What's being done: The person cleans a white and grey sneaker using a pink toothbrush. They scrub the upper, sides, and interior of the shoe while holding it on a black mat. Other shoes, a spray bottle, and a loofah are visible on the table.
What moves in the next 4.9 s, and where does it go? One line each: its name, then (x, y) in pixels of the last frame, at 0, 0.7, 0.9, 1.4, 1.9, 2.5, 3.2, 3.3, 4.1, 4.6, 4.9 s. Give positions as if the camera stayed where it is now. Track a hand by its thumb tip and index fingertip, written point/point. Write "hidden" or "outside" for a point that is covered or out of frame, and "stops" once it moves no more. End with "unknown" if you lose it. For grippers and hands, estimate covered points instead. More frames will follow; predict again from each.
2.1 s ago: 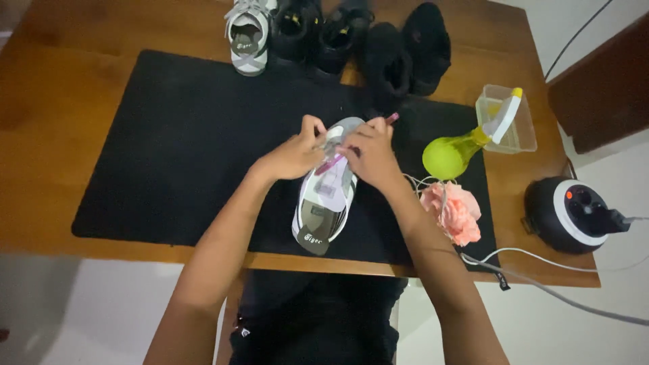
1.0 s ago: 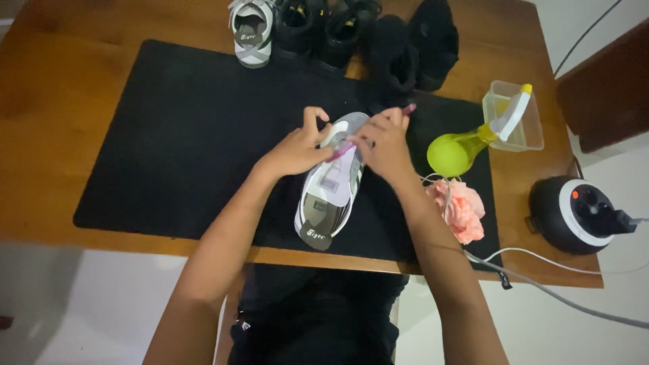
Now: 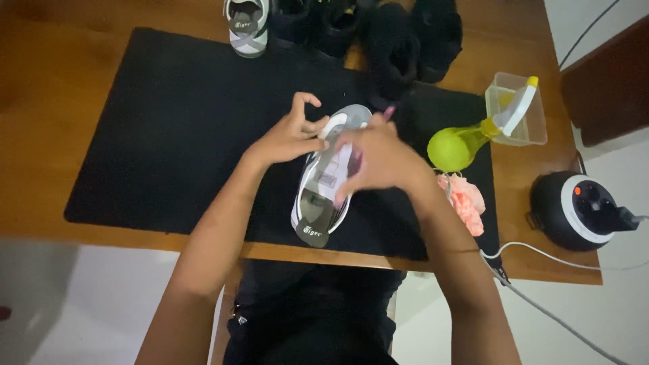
white and grey unlaced sneaker: (329, 176) (330, 176) (330, 176) (330, 175) (335, 177) (342, 172) (341, 175) (343, 174) (343, 176) (350, 175) (351, 177)
pink toothbrush: (365, 148) (350, 169) (368, 189) (338, 195) (397, 128) (400, 124) (383, 131) (393, 135) (612, 159) (536, 134) (522, 134)
left hand: (324, 144)/(320, 108) (331, 148)/(327, 106) (332, 149)/(328, 110) (332, 150)/(332, 110) (323, 146)/(337, 123) (329, 122)/(330, 134) (322, 121)/(317, 101) (329, 121)/(323, 97) (326, 130)/(337, 121) (337, 207)/(327, 151) (329, 192)/(348, 158)
right hand: (333, 200)/(337, 158) (356, 201)/(344, 172) (341, 198)/(343, 189) (339, 191)/(339, 188) (382, 120)/(385, 121) (382, 98)/(379, 88) (371, 112)/(378, 112) (384, 107)/(388, 113) (571, 167)/(603, 159) (531, 149)/(530, 119) (516, 144)/(519, 142)

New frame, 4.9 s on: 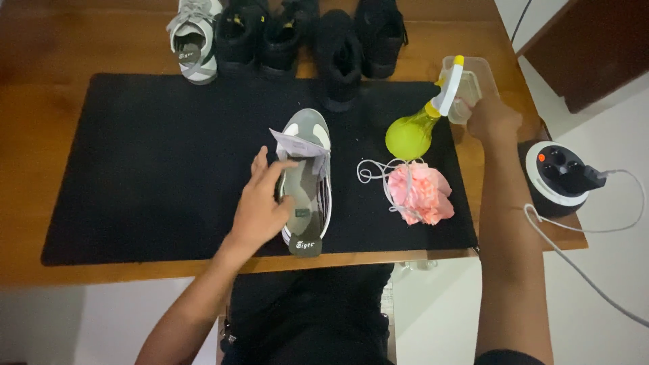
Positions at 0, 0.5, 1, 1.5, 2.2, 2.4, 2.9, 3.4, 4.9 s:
white and grey unlaced sneaker: (305, 180) (306, 178) (302, 175) (289, 177) (249, 157) (248, 164) (251, 158) (245, 158) (269, 165)
pink toothbrush: (479, 113) (481, 109) (514, 132) (317, 215) (266, 226) (261, 218) (261, 205) (261, 216) (267, 200)
left hand: (286, 198)/(299, 163) (293, 189)/(302, 136) (283, 181)/(298, 137) (262, 188)/(277, 138) (252, 213)/(216, 148) (249, 208)/(213, 145) (249, 223)/(229, 152) (254, 210)/(215, 150) (258, 195)/(246, 132)
right hand: (475, 123)/(478, 121) (476, 116)/(473, 112) (515, 156)/(499, 145) (334, 239)/(318, 202) (272, 249)/(263, 216) (272, 255)/(261, 218) (271, 232)/(256, 209) (279, 242)/(256, 219) (265, 216)/(277, 219)

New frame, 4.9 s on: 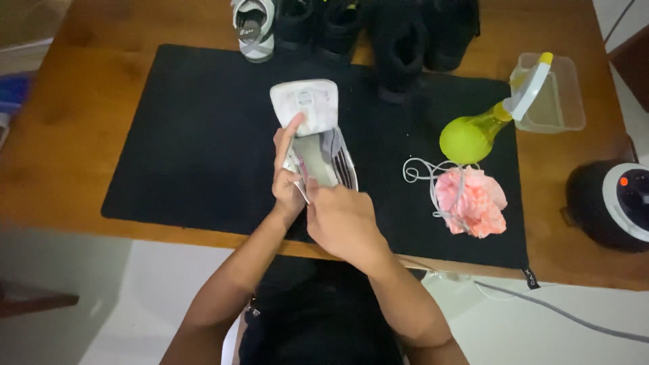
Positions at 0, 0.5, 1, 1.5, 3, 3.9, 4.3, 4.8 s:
white and grey unlaced sneaker: (316, 150) (313, 148) (301, 140) (310, 149) (303, 144) (308, 142) (311, 142) (316, 161)
pink toothbrush: (310, 186) (302, 172) (290, 165) (303, 169) (302, 198) (309, 214) (307, 208) (313, 205)
left hand: (302, 179)/(298, 114) (288, 180)/(293, 107) (280, 177)/(279, 102) (276, 180)/(287, 104) (257, 156)/(281, 106) (287, 178)/(286, 116) (287, 182)/(288, 118) (292, 168)/(279, 114)
right hand: (306, 201)/(316, 205) (298, 195)/(306, 172) (293, 196)/(291, 163) (303, 188)/(299, 167) (307, 228)/(302, 196) (315, 234)/(304, 201) (309, 239)/(305, 203) (321, 231)/(307, 214)

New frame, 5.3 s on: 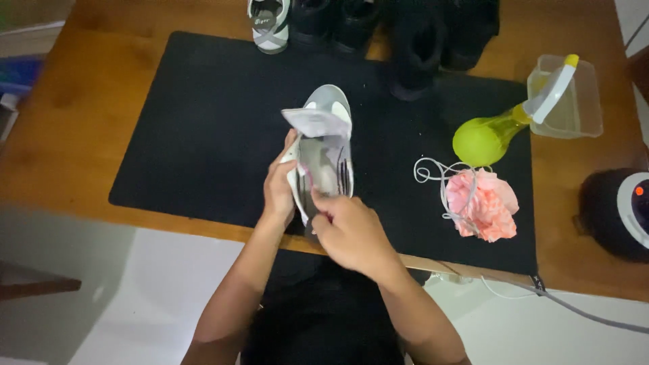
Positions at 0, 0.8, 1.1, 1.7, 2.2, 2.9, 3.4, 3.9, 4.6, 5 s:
white and grey unlaced sneaker: (322, 158) (290, 147) (294, 156) (340, 165) (336, 167) (314, 155) (325, 158) (328, 161) (328, 159) (323, 168)
pink toothbrush: (316, 199) (282, 209) (292, 220) (330, 230) (327, 224) (310, 224) (310, 215) (312, 222) (308, 207) (307, 208)
left hand: (300, 160)/(297, 132) (256, 194)/(251, 159) (258, 205)/(256, 164) (293, 210)/(305, 171) (289, 205)/(302, 171) (279, 206)/(274, 179) (280, 194)/(284, 163) (280, 193)/(288, 163) (293, 199)/(293, 166) (284, 190)/(291, 162)
right hand: (316, 212)/(306, 217) (284, 256)/(278, 206) (303, 270)/(288, 220) (325, 251)/(322, 215) (329, 261)/(325, 216) (311, 271)/(309, 233) (309, 256)/(306, 212) (308, 256)/(308, 217) (310, 250)/(301, 213) (310, 253)/(303, 211)

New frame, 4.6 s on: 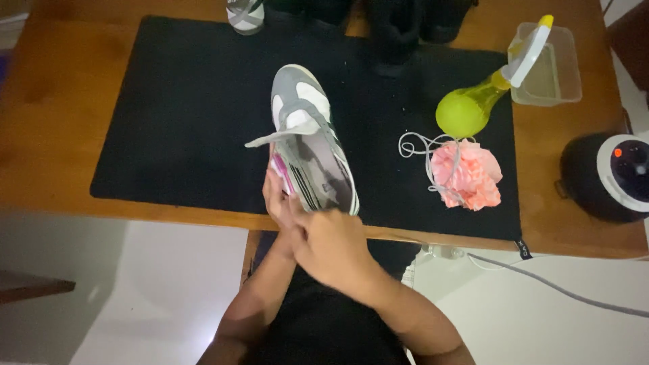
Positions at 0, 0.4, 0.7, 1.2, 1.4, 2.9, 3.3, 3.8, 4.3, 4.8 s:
white and grey unlaced sneaker: (309, 144) (305, 154) (306, 151) (316, 148) (313, 153) (327, 157) (322, 154) (331, 165) (324, 145) (320, 128)
pink toothbrush: (292, 193) (292, 194) (296, 191) (302, 185) (308, 206) (319, 192) stops
left hand: (276, 186)/(275, 153) (267, 177)/(273, 150) (269, 178)/(272, 151) (278, 176)/(282, 150) (281, 180)/(285, 152) (290, 165)/(301, 144) (289, 167)/(296, 143) (290, 167)/(300, 141) (288, 161)/(295, 132) (280, 139)/(291, 110)
right hand: (296, 234)/(285, 199) (297, 238)/(288, 197) (301, 228)/(290, 199) (309, 226)/(291, 200) (309, 230)/(295, 204) (316, 211)/(304, 198) (324, 209)/(306, 192) (318, 201)/(301, 208) (325, 217)/(305, 196) (327, 213)/(308, 186)

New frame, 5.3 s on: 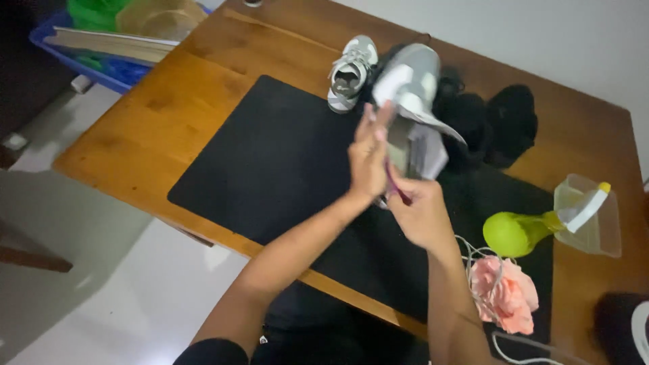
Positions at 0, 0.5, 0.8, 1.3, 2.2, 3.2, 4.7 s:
white and grey unlaced sneaker: (408, 124) (388, 135) (388, 134) (399, 143) (383, 126) (378, 121) (396, 128)
pink toothbrush: (392, 179) (388, 174) (390, 177) (393, 180) (384, 193) (357, 192) (371, 175)
left hand: (379, 135)/(388, 109) (365, 136)/(370, 111) (373, 146)/(375, 117) (376, 150)/(381, 121) (343, 147)/(348, 108) (328, 133)/(346, 116) (346, 128)/(369, 146)
right hand: (391, 193)/(381, 168) (391, 191)/(388, 164) (391, 196)/(388, 166) (391, 195)/(390, 164) (391, 215)/(382, 187) (358, 230)/(351, 198) (364, 198)/(355, 203)

